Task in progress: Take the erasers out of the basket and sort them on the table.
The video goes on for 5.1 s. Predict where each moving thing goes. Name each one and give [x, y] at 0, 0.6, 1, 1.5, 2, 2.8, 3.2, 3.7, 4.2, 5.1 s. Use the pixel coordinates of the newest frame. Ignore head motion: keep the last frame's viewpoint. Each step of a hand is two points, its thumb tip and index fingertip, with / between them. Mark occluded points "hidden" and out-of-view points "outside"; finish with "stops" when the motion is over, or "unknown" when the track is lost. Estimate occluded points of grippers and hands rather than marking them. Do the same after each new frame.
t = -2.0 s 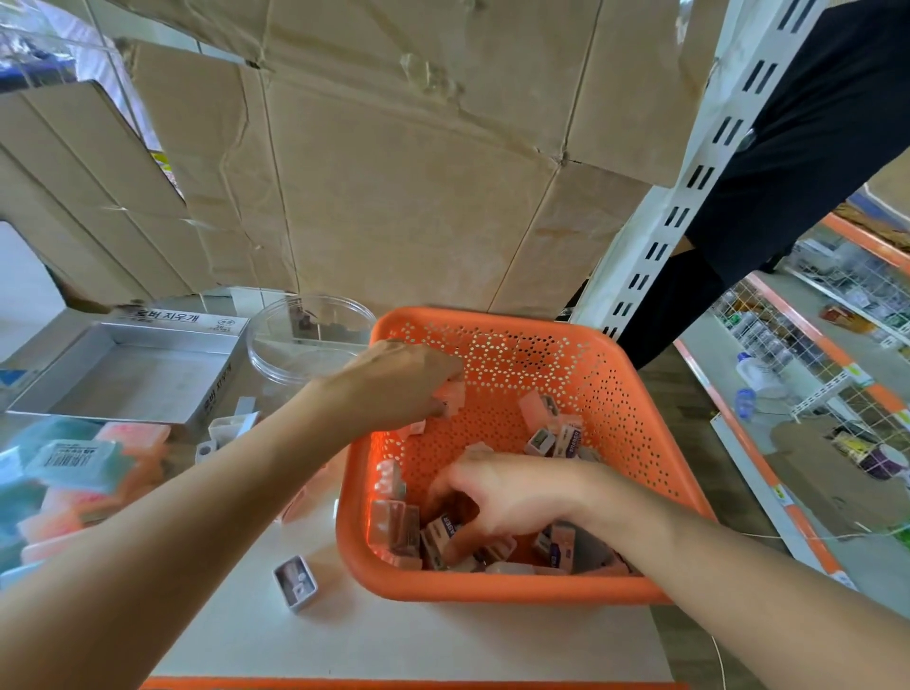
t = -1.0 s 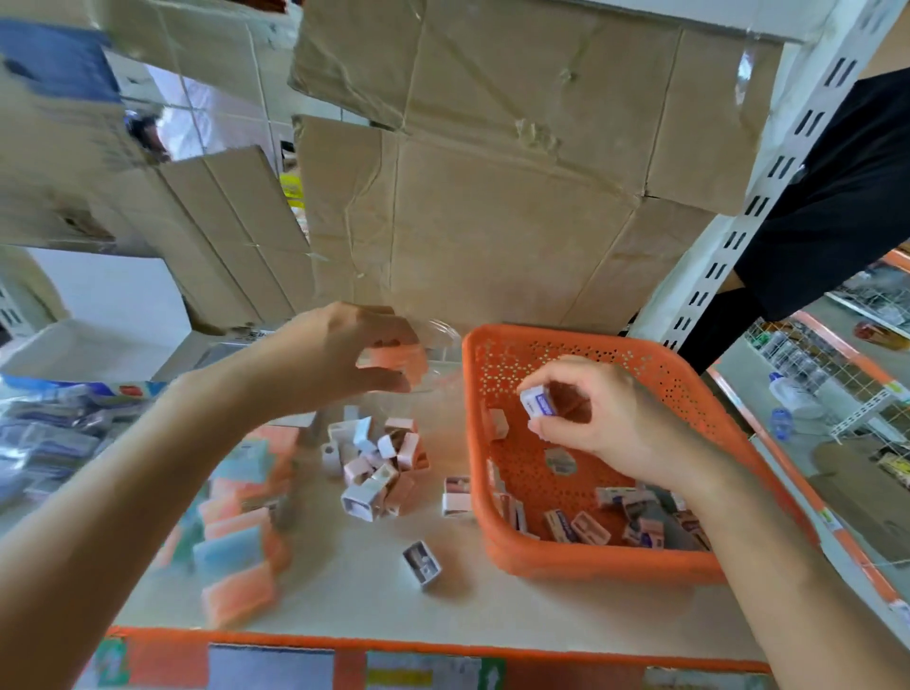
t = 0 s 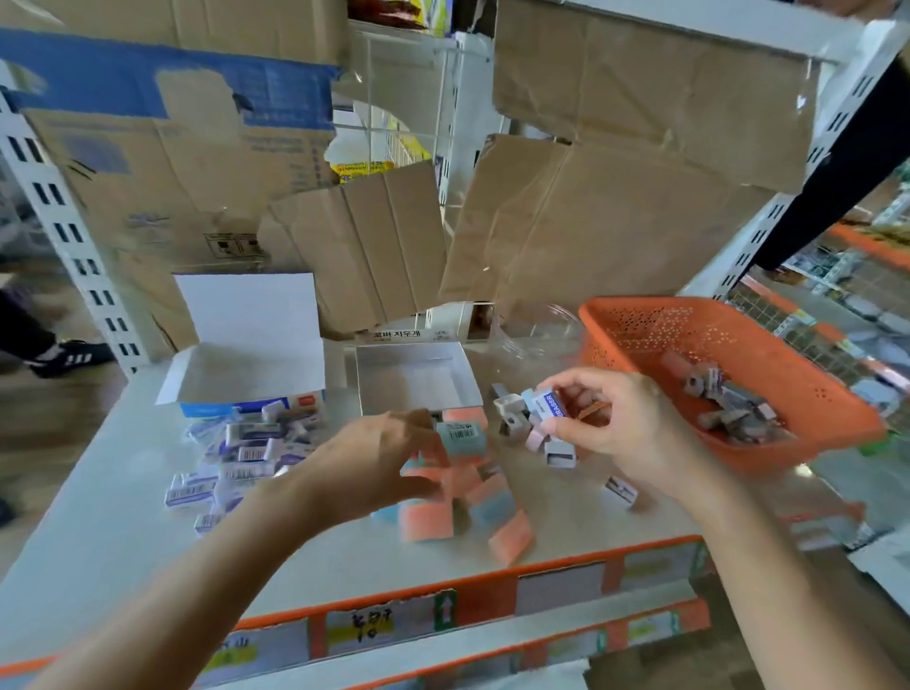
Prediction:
white eraser in blue-striped sleeve: [546, 405] [554, 408] [448, 425] [254, 436] [239, 424] hidden hidden hidden hidden hidden
left hand: [447, 484]/[455, 455] [429, 428]/[418, 406] [269, 353]/[268, 322] [176, 349]/[194, 309] [195, 362]/[221, 325] [520, 335]/[505, 314] [659, 345]/[630, 333] [681, 426]/[677, 410] [646, 449]/[629, 430] [670, 458]/[672, 442]
right hand: [538, 424]/[533, 397] [550, 426]/[539, 398] [441, 438]/[428, 397] [242, 448]/[250, 410] [233, 443]/[244, 394] [610, 366]/[601, 330] [716, 356]/[697, 325] [720, 373]/[697, 349] [716, 378]/[693, 357] [717, 379]/[695, 360]

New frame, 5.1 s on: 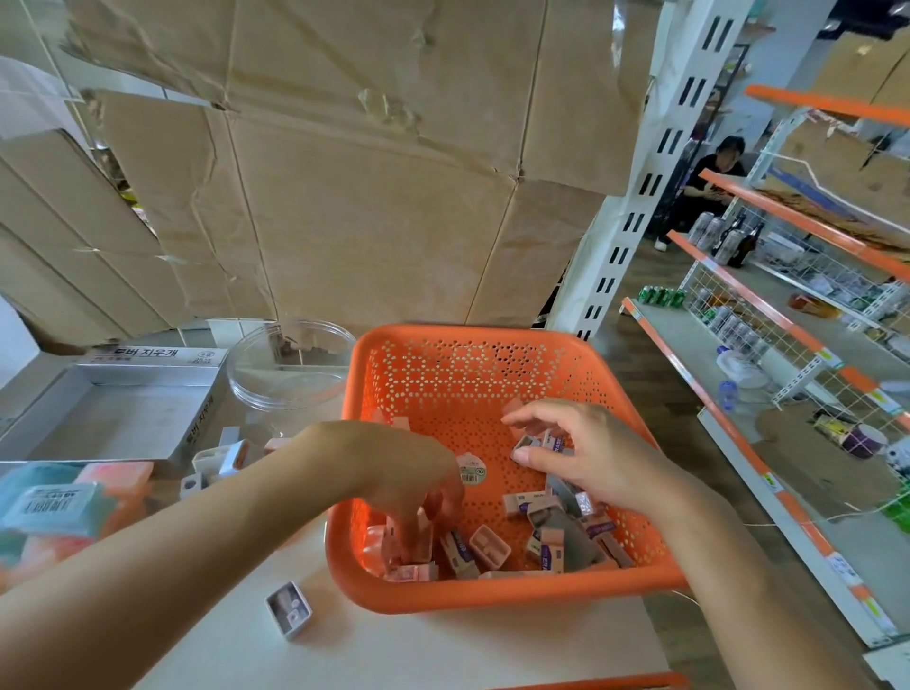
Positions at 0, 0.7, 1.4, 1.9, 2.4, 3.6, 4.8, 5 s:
small pale pencil sharpener: hidden [425, 524] [413, 420] [415, 417] [366, 380] hidden hidden hidden
bunch of white sleeved erasers: hidden hidden [422, 543] [419, 542] [489, 450] [322, 414] outside outside
left hand: [411, 558]/[445, 529] [408, 543]/[442, 525] [417, 426]/[425, 418] [422, 423]/[431, 415] [382, 396]/[390, 379] [167, 420]/[196, 371] outside outside
right hand: [508, 450]/[494, 418] [510, 452]/[495, 420] [439, 542]/[372, 499] [444, 552]/[413, 496] [479, 466]/[465, 433] [325, 435]/[324, 395] outside outside

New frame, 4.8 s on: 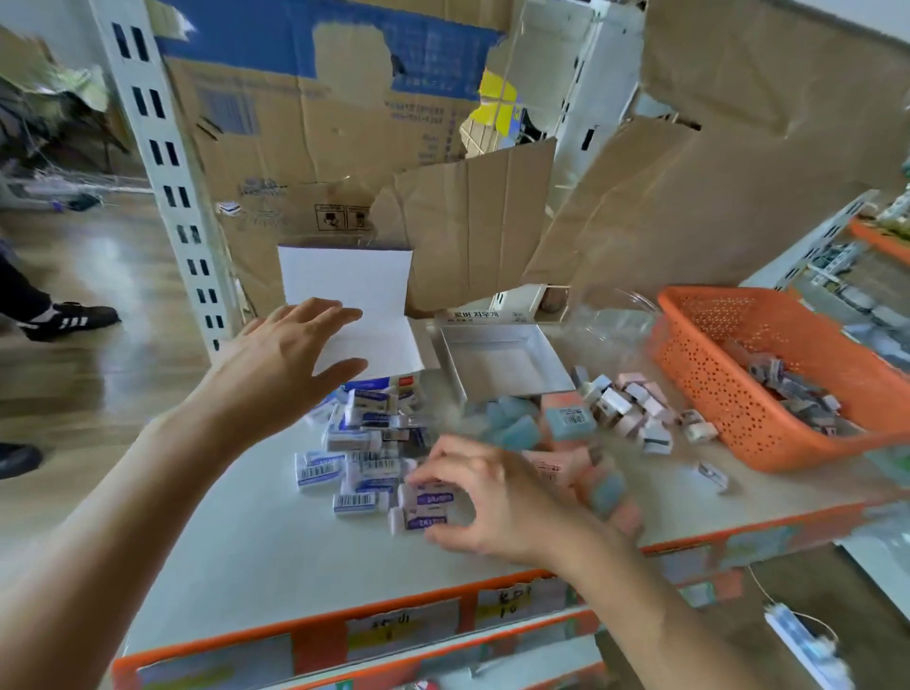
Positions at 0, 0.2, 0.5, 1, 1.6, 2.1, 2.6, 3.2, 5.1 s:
bunch of white sleeved erasers: [425, 506] [414, 518] stops
bunch of white sleeved erasers: hidden hidden hidden hidden hidden hidden hidden [735, 431] [750, 327]
pink pencil sharpener: hidden hidden hidden hidden [802, 432] [802, 432] [802, 432] [791, 421] [843, 351]
left hand: [371, 357]/[365, 301] [374, 363]/[370, 306] [423, 356]/[422, 305] [661, 336]/[642, 296] [814, 346]/[763, 322] [774, 365]/[761, 341] [772, 368]/[756, 344] [771, 371]/[755, 348] [747, 347]/[743, 309]
right hand: [416, 519]/[397, 466] [408, 541]/[397, 486] [471, 482]/[472, 446] [764, 372]/[752, 340] [810, 362]/[787, 339] [795, 402]/[771, 391] [792, 437]/[758, 409] [779, 434]/[772, 414] [815, 362]/[821, 346]

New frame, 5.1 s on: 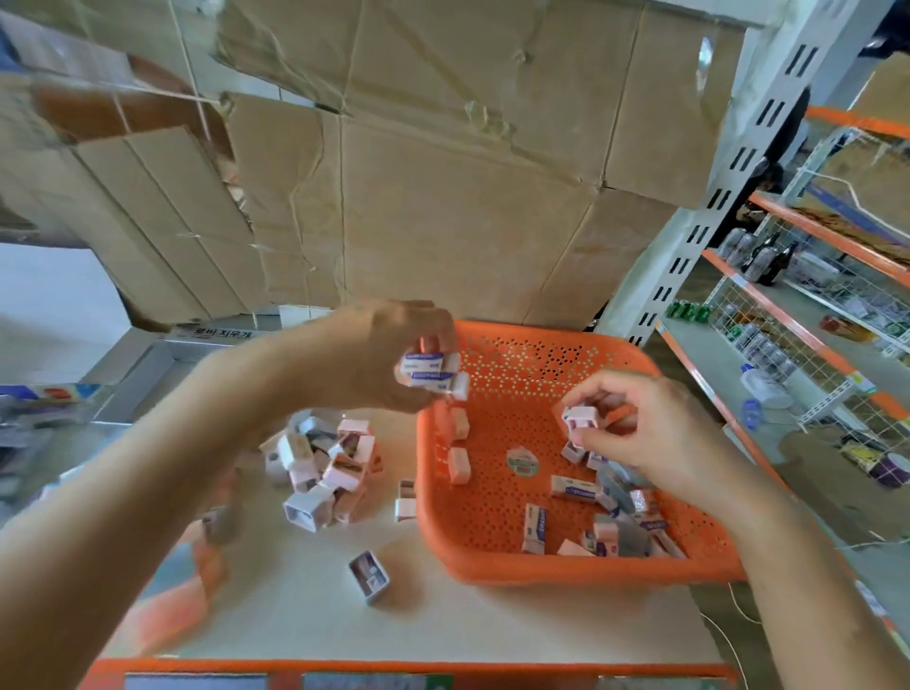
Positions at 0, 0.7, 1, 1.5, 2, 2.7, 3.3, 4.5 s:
bunch of white sleeved erasers: [431, 371] [168, 381] [129, 397] outside outside hidden hidden hidden
pink pencil sharpener: [580, 423] [300, 439] [323, 440] hidden hidden hidden hidden hidden
left hand: [437, 400]/[456, 349] [184, 411]/[211, 371] [148, 426]/[178, 383] [13, 448]/[53, 402] outside [160, 394]/[206, 352] [460, 384]/[473, 360] [528, 426]/[533, 397]
right hand: [565, 434]/[558, 412] [298, 450]/[290, 420] [309, 448]/[314, 407] [273, 441]/[279, 408] [209, 477]/[214, 448] [393, 450]/[403, 407] [590, 436]/[577, 398] [510, 530]/[506, 471]

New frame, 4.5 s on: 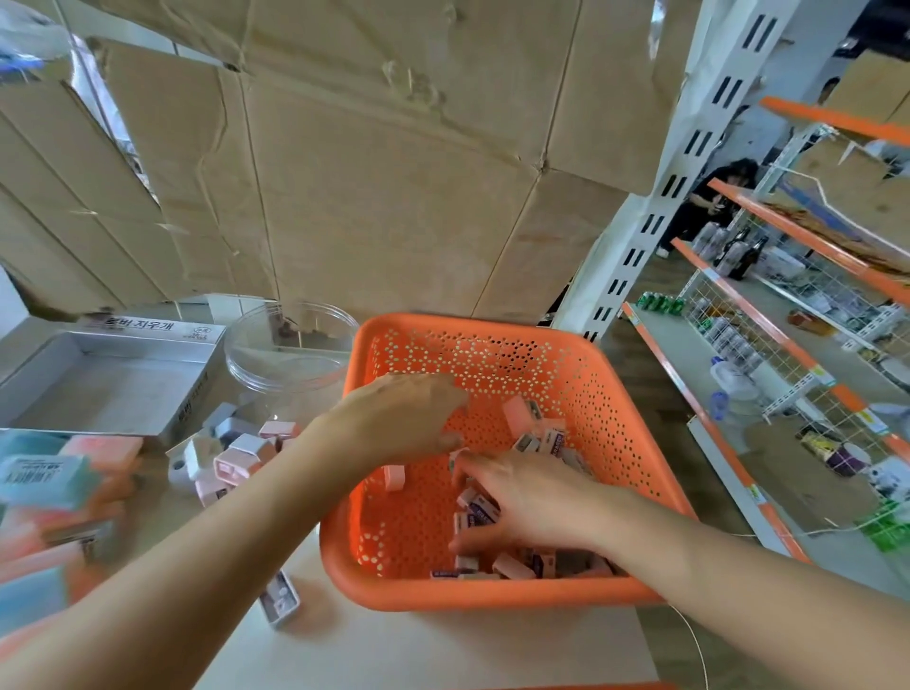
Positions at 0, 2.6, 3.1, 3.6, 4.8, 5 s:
bunch of white sleeved erasers: [481, 509] [562, 420] [563, 419] [538, 424] outside outside
bunch of white sleeved erasers: hidden hidden hidden [446, 420] outside outside
right hand: [444, 541]/[446, 475] [554, 436]/[540, 396] [554, 436]/[541, 394] [528, 452]/[515, 411] outside outside

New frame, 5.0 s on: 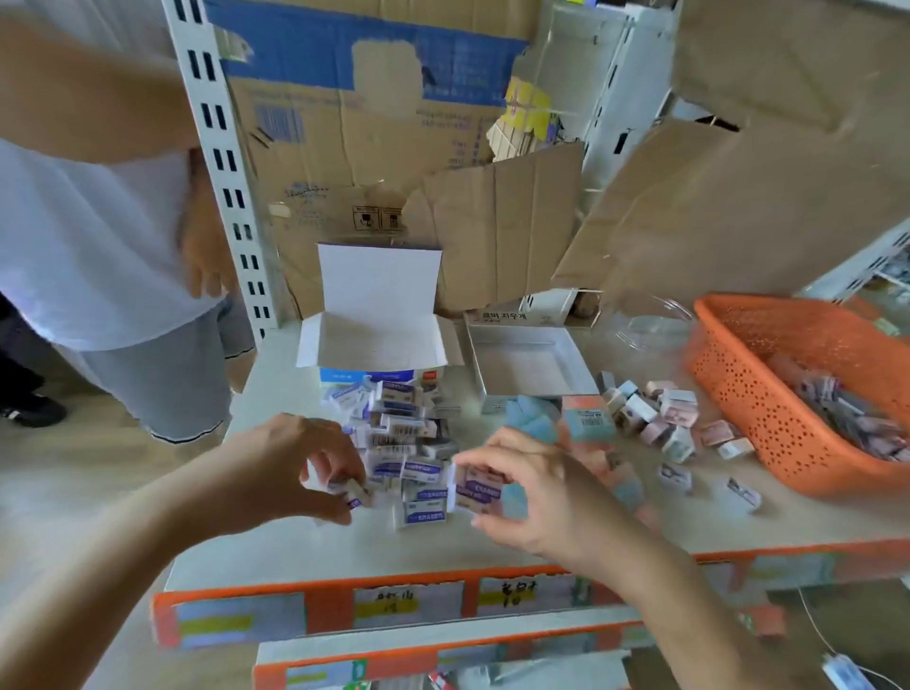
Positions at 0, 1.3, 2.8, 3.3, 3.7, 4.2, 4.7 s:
translucent blue eraser: hidden hidden [840, 411] [842, 405] [885, 368] [881, 365] [891, 359]
small white sleeved erasers: hidden hidden hidden hidden hidden [838, 424] [849, 384]
left hand: [364, 516]/[372, 489] [780, 371]/[750, 321] [824, 387]/[798, 355] [825, 388]/[799, 358] unknown
right hand: [461, 506]/[442, 456] [842, 403]/[826, 372] [834, 426]/[818, 396] [850, 406]/[812, 386] [874, 369]/[850, 345] [877, 365]/[852, 342] [882, 362]/[865, 336]

